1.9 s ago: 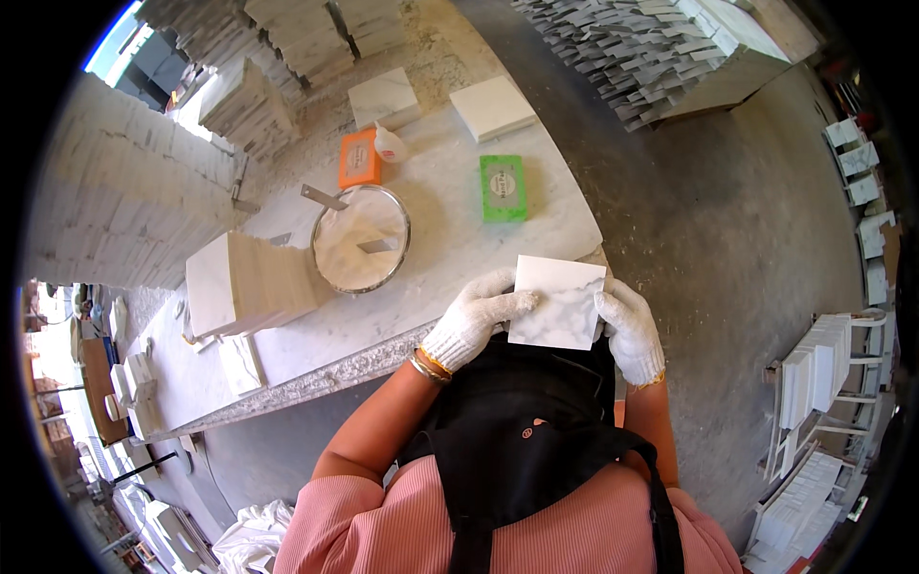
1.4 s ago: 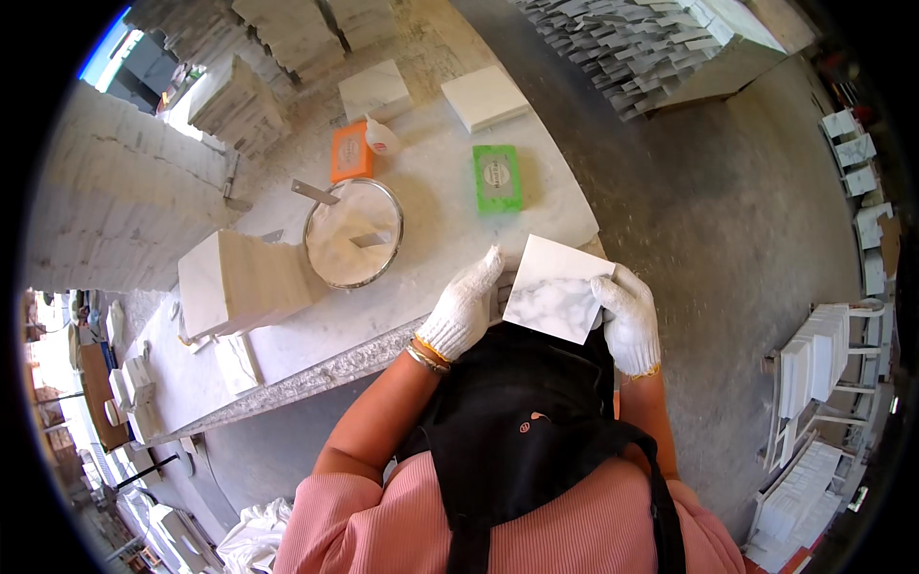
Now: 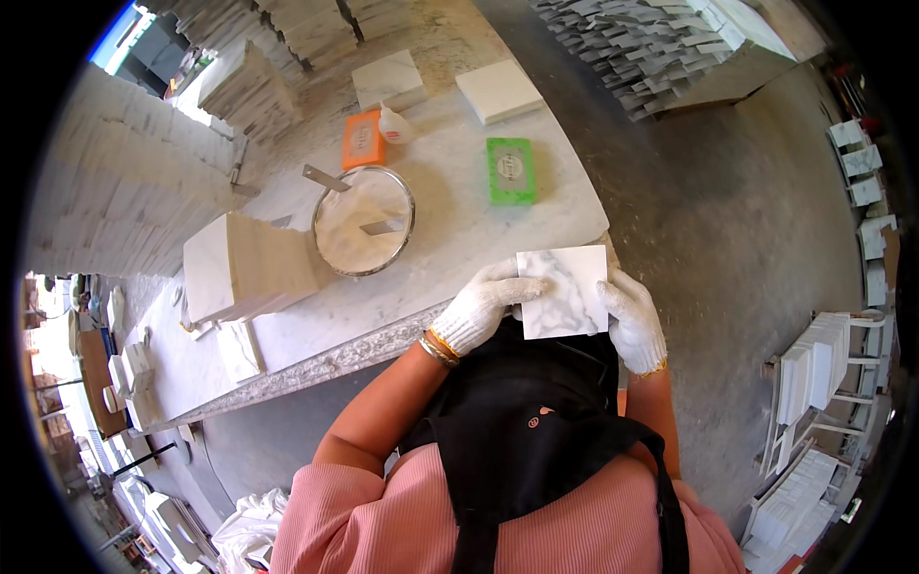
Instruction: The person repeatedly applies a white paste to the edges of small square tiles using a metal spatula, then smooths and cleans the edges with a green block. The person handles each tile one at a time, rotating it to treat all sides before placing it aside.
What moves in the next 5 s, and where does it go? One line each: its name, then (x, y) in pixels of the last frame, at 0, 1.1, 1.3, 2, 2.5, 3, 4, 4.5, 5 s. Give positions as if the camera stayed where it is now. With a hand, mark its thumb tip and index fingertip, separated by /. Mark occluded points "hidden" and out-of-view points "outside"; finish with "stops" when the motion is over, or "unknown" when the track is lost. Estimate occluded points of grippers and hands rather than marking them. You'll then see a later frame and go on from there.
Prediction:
grey-veined square marble tile: (563, 291) (590, 246) (578, 230) (442, 50) (378, 73) stops
plain white square marble tile: (208, 268) (208, 268) (208, 268) (208, 268) (208, 268) (208, 268) (229, 254) (200, 258) (451, 285)
left hand: (539, 281)/(552, 274) (513, 283)/(526, 266) (476, 278)/(484, 258) (472, 288)/(473, 269) (475, 296)/(477, 273) (475, 293)/(478, 269) (262, 259)/(182, 253) (237, 268)/(142, 250) (461, 343)/(414, 245)
right hand: (603, 280)/(583, 283) (629, 251)/(609, 257) (619, 237)/(601, 234) (487, 37)/(479, 41) (415, 52)/(417, 63) (448, 35)/(460, 33) (530, 218)/(515, 203) (521, 232)/(507, 215) (475, 274)/(455, 258)

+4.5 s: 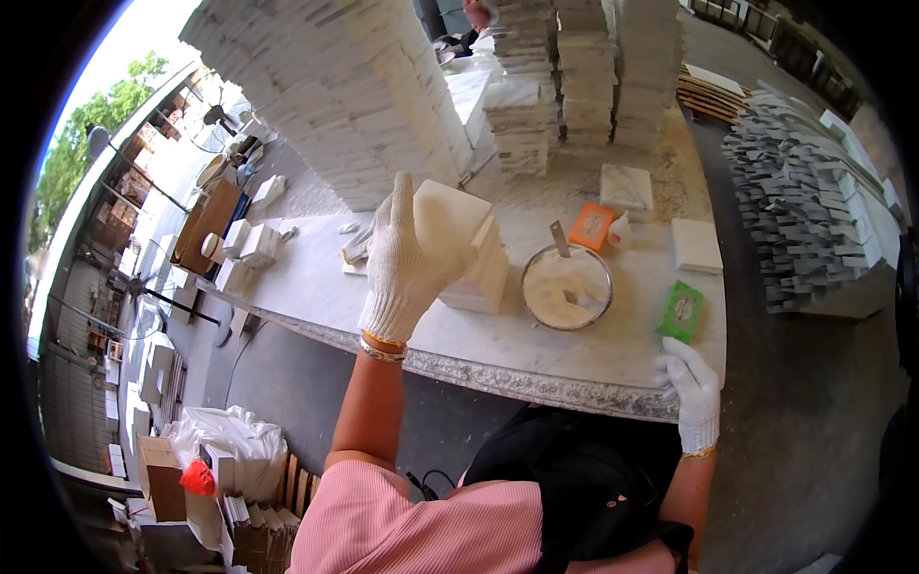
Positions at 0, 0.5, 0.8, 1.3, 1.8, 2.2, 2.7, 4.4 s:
plain white square marble tile: (448, 222) (617, 368) (630, 365) (624, 366) (605, 362) (583, 360) (560, 351) (555, 346)
left hand: (473, 252)/(404, 175) (595, 413)/(622, 325) (564, 387)/(562, 309) (563, 324)/(597, 336) (563, 326)/(597, 338) (568, 355)/(579, 345) (543, 348)/(552, 337) (540, 346)/(544, 332)
right hand: (675, 357)/(667, 342) (640, 368)/(624, 351) (656, 377)/(645, 360) (653, 373)/(639, 359) (632, 367)/(621, 357) (603, 368)/(599, 348) (625, 320)/(625, 309) (620, 303)/(613, 295)

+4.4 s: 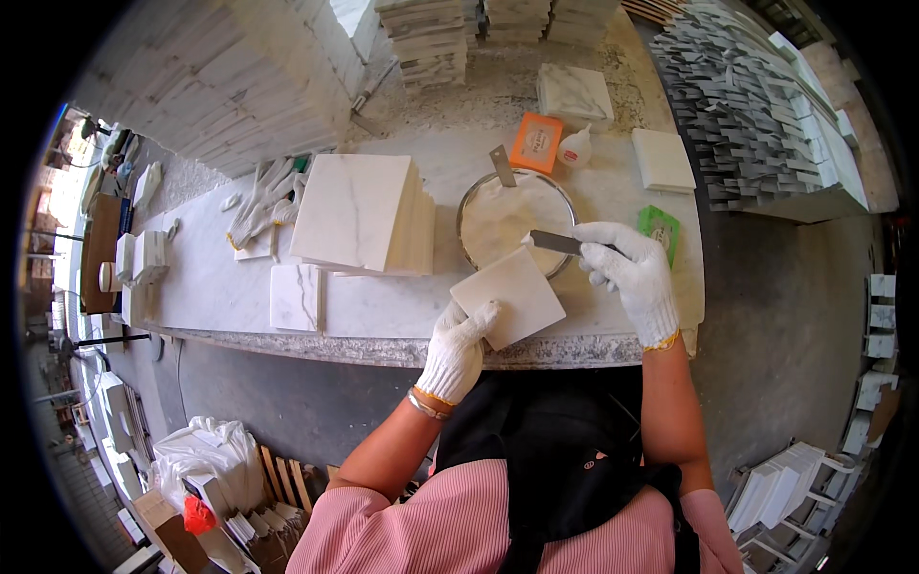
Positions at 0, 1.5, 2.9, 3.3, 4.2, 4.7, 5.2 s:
flat metal spatula blade: (557, 243) (566, 245) (556, 243) (552, 248) (565, 235) (575, 235) (575, 235)
small white glue bottle: (576, 148) (576, 148) (576, 148) (576, 148) (576, 148) (581, 148) (626, 237)
right hand: (589, 246)/(577, 233) (600, 252)/(589, 239) (586, 251)/(582, 232) (589, 257)/(580, 242) (588, 220)/(590, 207) (576, 163)/(582, 144) (621, 258)/(621, 220)

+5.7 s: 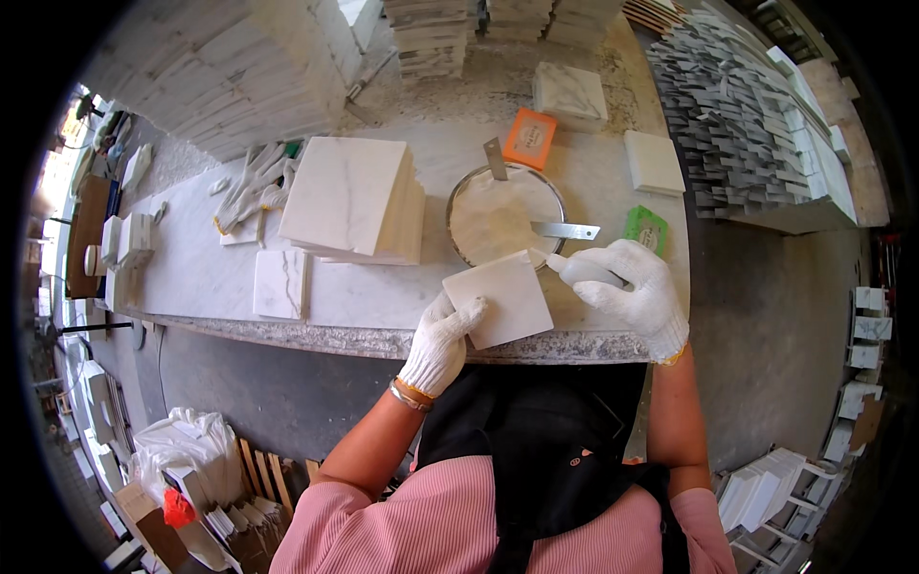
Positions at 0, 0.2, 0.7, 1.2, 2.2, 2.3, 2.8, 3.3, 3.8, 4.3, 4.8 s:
flat metal spatula blade: (566, 231) (566, 231) (566, 231) (566, 231) (566, 231) (566, 231) (566, 231) (551, 223) (544, 229) stops
small white glue bottle: (583, 271) (584, 271) (581, 271) (580, 270) (587, 170) (582, 167) (579, 160) stops
right hand: (585, 290)/(581, 263) (584, 291)/(580, 265) (581, 289)/(579, 266) (583, 288)/(579, 265) (579, 176)/(589, 164) (573, 173)/(584, 160) (587, 215)/(592, 203) (575, 228)/(570, 215) (574, 234)/(565, 223) (576, 249)/(569, 231) (579, 246)/(576, 229)

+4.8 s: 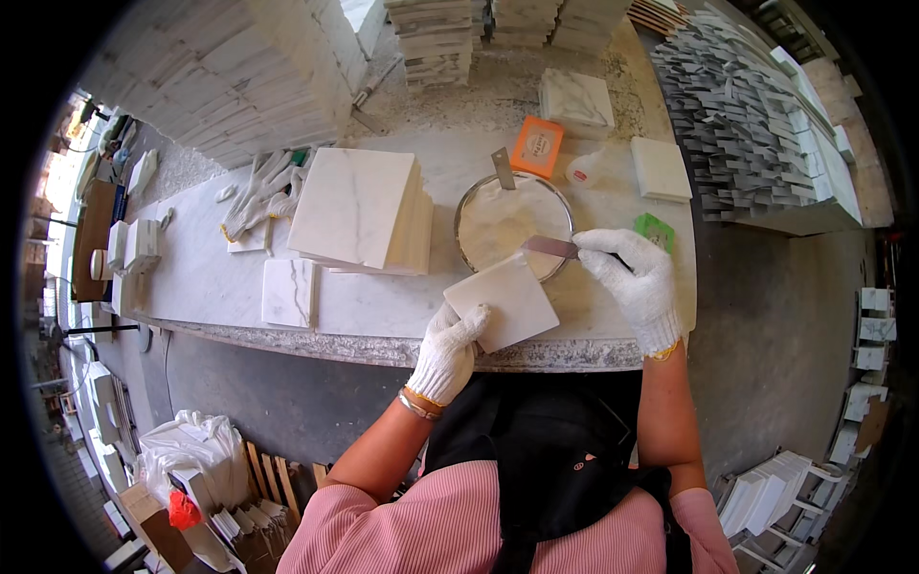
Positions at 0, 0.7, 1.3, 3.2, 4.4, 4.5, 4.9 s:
small white glue bottle: (586, 169) (586, 169) (612, 224) (583, 266) (582, 175) stops
right hand: (587, 256)/(583, 239) (595, 183)/(605, 169) (597, 242)/(601, 210) (574, 283)/(572, 256) (601, 210)/(603, 192) (590, 231)/(591, 214) (565, 248)/(563, 234)

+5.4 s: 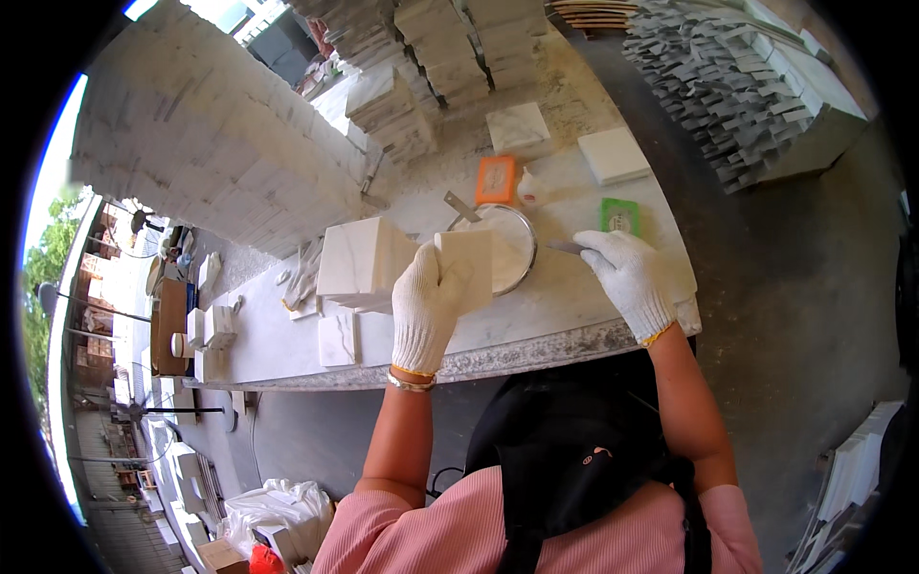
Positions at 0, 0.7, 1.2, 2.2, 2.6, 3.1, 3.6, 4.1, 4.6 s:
plain white square marble tile: (462, 271) (638, 275) (667, 273) (676, 271) stops
flat metal spatula blade: (566, 247) (741, 330) (739, 305) (708, 275) (709, 273) (712, 270) (704, 270) (682, 292) (721, 253)
left hand: (459, 265)/(452, 257) (644, 261)/(640, 255) (678, 256)/(672, 253) (665, 306)/(679, 243) (664, 307)/(677, 245) (666, 305)/(680, 243) stops
right hand: (586, 252)/(581, 237) (737, 332)/(731, 327) (736, 326)/(735, 310) (711, 295)/(707, 279) (708, 302)/(707, 280) (717, 297)/(714, 279) (707, 295)/(702, 279) (692, 312)/(688, 295) (719, 287)/(722, 263)

